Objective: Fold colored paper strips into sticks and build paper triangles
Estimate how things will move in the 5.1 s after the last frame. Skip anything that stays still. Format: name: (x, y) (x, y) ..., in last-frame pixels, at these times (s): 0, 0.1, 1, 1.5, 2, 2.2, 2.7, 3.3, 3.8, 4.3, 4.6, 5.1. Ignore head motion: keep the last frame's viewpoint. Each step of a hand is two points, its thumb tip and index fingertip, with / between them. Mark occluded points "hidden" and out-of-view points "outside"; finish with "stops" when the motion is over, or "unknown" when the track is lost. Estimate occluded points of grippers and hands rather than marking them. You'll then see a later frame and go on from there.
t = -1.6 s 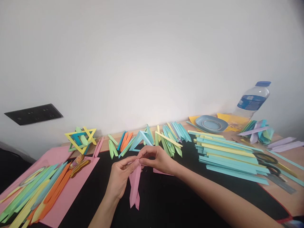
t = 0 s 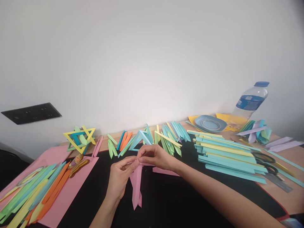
pink paper triangle frame: (137, 177) (136, 177) (137, 176) (138, 176) (138, 175) (138, 175) (139, 173) (139, 172) (139, 172) (140, 168) (143, 165) (144, 164)
left hand: (139, 162)/(139, 157) (139, 162)/(139, 157) (140, 161)/(139, 157) (139, 161)/(139, 157) (139, 162)/(139, 156) (139, 163)/(137, 154) (134, 163)/(127, 151) (136, 165)/(130, 150) (137, 167)/(132, 152) (140, 169)/(139, 163) (140, 166)/(143, 161) (140, 166)/(143, 163)

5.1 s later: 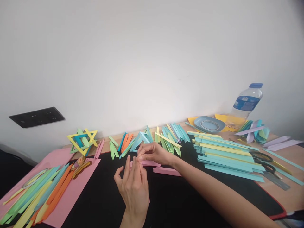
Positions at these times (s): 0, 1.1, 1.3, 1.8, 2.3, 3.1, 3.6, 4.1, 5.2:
pink paper triangle frame: (144, 163) (141, 168) (141, 168) (141, 168) (144, 161) (134, 156) (139, 170) (137, 173) (141, 176)
left hand: (141, 165)/(144, 163) (137, 161)/(139, 156) (136, 159)/(140, 157) (127, 170)/(133, 158) (129, 166)/(129, 155) (117, 162)/(119, 154) (132, 162)/(130, 153) (138, 162)/(136, 153) (140, 161)/(137, 154)
right hand: (139, 160)/(139, 161) (151, 156)/(149, 156) (150, 158)/(148, 157) (161, 169)/(157, 161) (157, 163)/(157, 164) (153, 162)/(155, 172) (151, 158)/(156, 171) (142, 158)/(143, 157) (142, 158)/(136, 152)

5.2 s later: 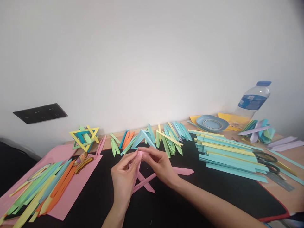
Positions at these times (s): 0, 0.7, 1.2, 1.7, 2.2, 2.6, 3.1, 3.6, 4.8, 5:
pink paper triangle frame: (142, 173) (142, 170) (139, 178) (139, 177) (141, 178) (144, 171) (139, 165) (138, 163) (137, 147) (137, 148)
left hand: (141, 158)/(138, 151) (141, 155)/(141, 151) (142, 157)/(137, 149) (142, 159)/(139, 154) (142, 164)/(134, 159) (142, 158)/(139, 154) (140, 161)/(143, 160) (139, 162)/(143, 163) (135, 159)/(134, 150) (134, 160)/(129, 150)
right hand: (143, 155)/(137, 150) (143, 155)/(138, 148) (144, 155)/(138, 149) (143, 158)/(137, 154) (140, 160)/(144, 162) (142, 155)/(144, 160) (142, 156)/(144, 158) (141, 157)/(141, 163) (139, 160)/(142, 161) (136, 163)/(139, 165)

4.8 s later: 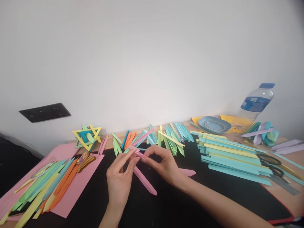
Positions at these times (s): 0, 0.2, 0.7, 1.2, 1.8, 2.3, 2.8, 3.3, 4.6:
pink paper triangle frame: (140, 147) (140, 147) (131, 147) (121, 148) (139, 166) (138, 168) (139, 168) (136, 165) (136, 165)
folded pink paper stick: (145, 181) (145, 181) (145, 181) (137, 172) (150, 163) (160, 169) (148, 161) (160, 167) (162, 166)
left hand: (138, 158)/(136, 149) (136, 159)/(132, 150) (121, 152)/(115, 145) (112, 148)/(106, 141) (135, 157)/(135, 148) (136, 157)/(136, 149) (137, 158)/(137, 149) (135, 155)/(134, 149) (134, 154)/(133, 148)
right hand: (142, 159)/(144, 160) (139, 162)/(142, 164) (147, 159)/(147, 164) (140, 176)/(138, 173) (144, 158)/(145, 157) (144, 155)/(145, 156) (139, 161)/(142, 156) (146, 144)/(146, 142) (145, 141)/(147, 141)

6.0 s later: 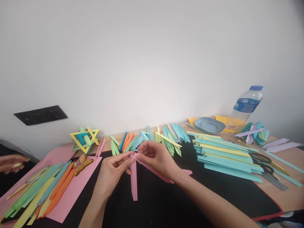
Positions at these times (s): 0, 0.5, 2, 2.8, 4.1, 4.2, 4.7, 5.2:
pink paper triangle frame: (134, 170) (140, 172) (153, 167) (144, 158) (146, 166) (147, 169) (148, 161) (145, 167)
folded pink paper stick: (154, 170) (165, 177) (177, 179) (173, 180) (167, 175) (166, 174) (161, 162) (153, 162)
left hand: (136, 158)/(134, 151) (145, 160)/(144, 153) (157, 161)/(154, 161) (152, 159)/(146, 157) (153, 162)/(151, 162) (153, 163)/(152, 162) (149, 162)/(148, 157) (144, 164)/(148, 160)
right hand: (134, 158)/(138, 152) (144, 159)/(139, 157) (161, 164)/(163, 162) (157, 162)/(158, 160) (155, 165)/(151, 163) (154, 165)/(152, 165) (153, 160)/(152, 161) (144, 161)/(143, 157)

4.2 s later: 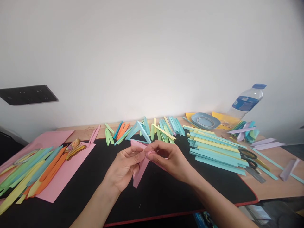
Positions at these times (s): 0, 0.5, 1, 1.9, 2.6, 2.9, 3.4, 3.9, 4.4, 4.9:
pink paper triangle frame: (141, 158) (142, 151) (139, 157) (137, 162) (139, 161) (143, 165) (142, 168) (144, 171) (141, 172) (144, 173)
folded pink paper stick: (159, 164) (156, 152) (148, 151) (146, 152) (146, 169) (145, 176) (144, 182) (136, 183) (128, 189) (136, 187)
left hand: (148, 152)/(146, 151) (143, 152)/(143, 146) (138, 153)/(142, 150) (135, 153)/(140, 154) (132, 148)/(136, 151) (136, 147)/(138, 148) (139, 159)/(137, 148) (139, 164)/(138, 152) (136, 166)/(138, 154) (142, 166)/(143, 155)
right hand: (148, 155)/(146, 154) (147, 149)/(146, 151) (138, 151)/(137, 146) (138, 150)/(138, 146) (142, 148)/(142, 147) (142, 149)/(140, 150) (142, 152)/(138, 154) (141, 160)/(135, 156) (144, 163)/(131, 159) (146, 163)/(139, 162)

